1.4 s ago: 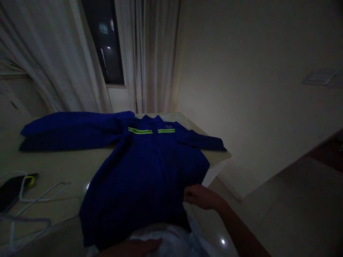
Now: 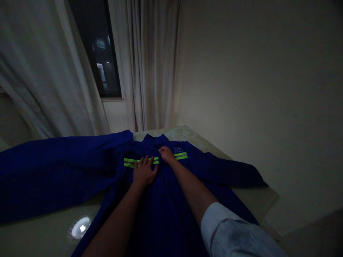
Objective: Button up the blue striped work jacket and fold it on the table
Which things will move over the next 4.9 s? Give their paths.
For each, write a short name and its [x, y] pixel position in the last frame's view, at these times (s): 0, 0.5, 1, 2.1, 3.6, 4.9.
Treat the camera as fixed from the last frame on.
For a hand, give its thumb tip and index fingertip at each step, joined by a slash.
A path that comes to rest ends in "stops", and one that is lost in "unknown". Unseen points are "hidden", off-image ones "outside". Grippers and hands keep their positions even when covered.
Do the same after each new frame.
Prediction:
right hand: [161, 148]/[160, 151] [158, 163]/[158, 158] [160, 161]/[161, 158] [163, 157]/[162, 155] [161, 162]/[161, 158] [162, 160]/[161, 160]

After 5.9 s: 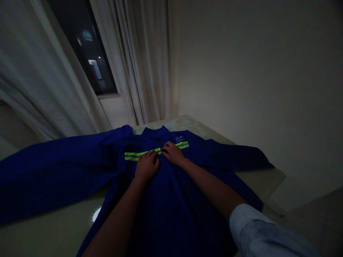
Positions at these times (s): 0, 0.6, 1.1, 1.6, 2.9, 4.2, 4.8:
blue work jacket with neon stripes: [165, 191] [165, 192] [165, 192] [165, 193] [173, 204] outside outside
left hand: [158, 158]/[158, 153] [158, 158]/[158, 153] [157, 158]/[158, 153] [158, 158]/[158, 153] [159, 158]/[162, 151] outside outside
right hand: [161, 152]/[161, 150] [162, 152]/[161, 149] [162, 152]/[161, 151] [162, 152]/[161, 152] outside outside outside

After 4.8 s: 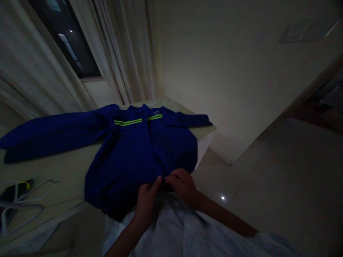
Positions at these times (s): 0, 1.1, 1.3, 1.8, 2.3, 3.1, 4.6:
left hand: [163, 178]/[163, 187] [158, 177]/[157, 190] [162, 178]/[161, 188] [158, 179]/[157, 189] [158, 179]/[158, 187] [156, 179]/[156, 189] [158, 180]/[156, 191]
right hand: [167, 180]/[166, 180] [161, 181]/[160, 182] [165, 178]/[162, 176] [161, 183]/[160, 177] stops

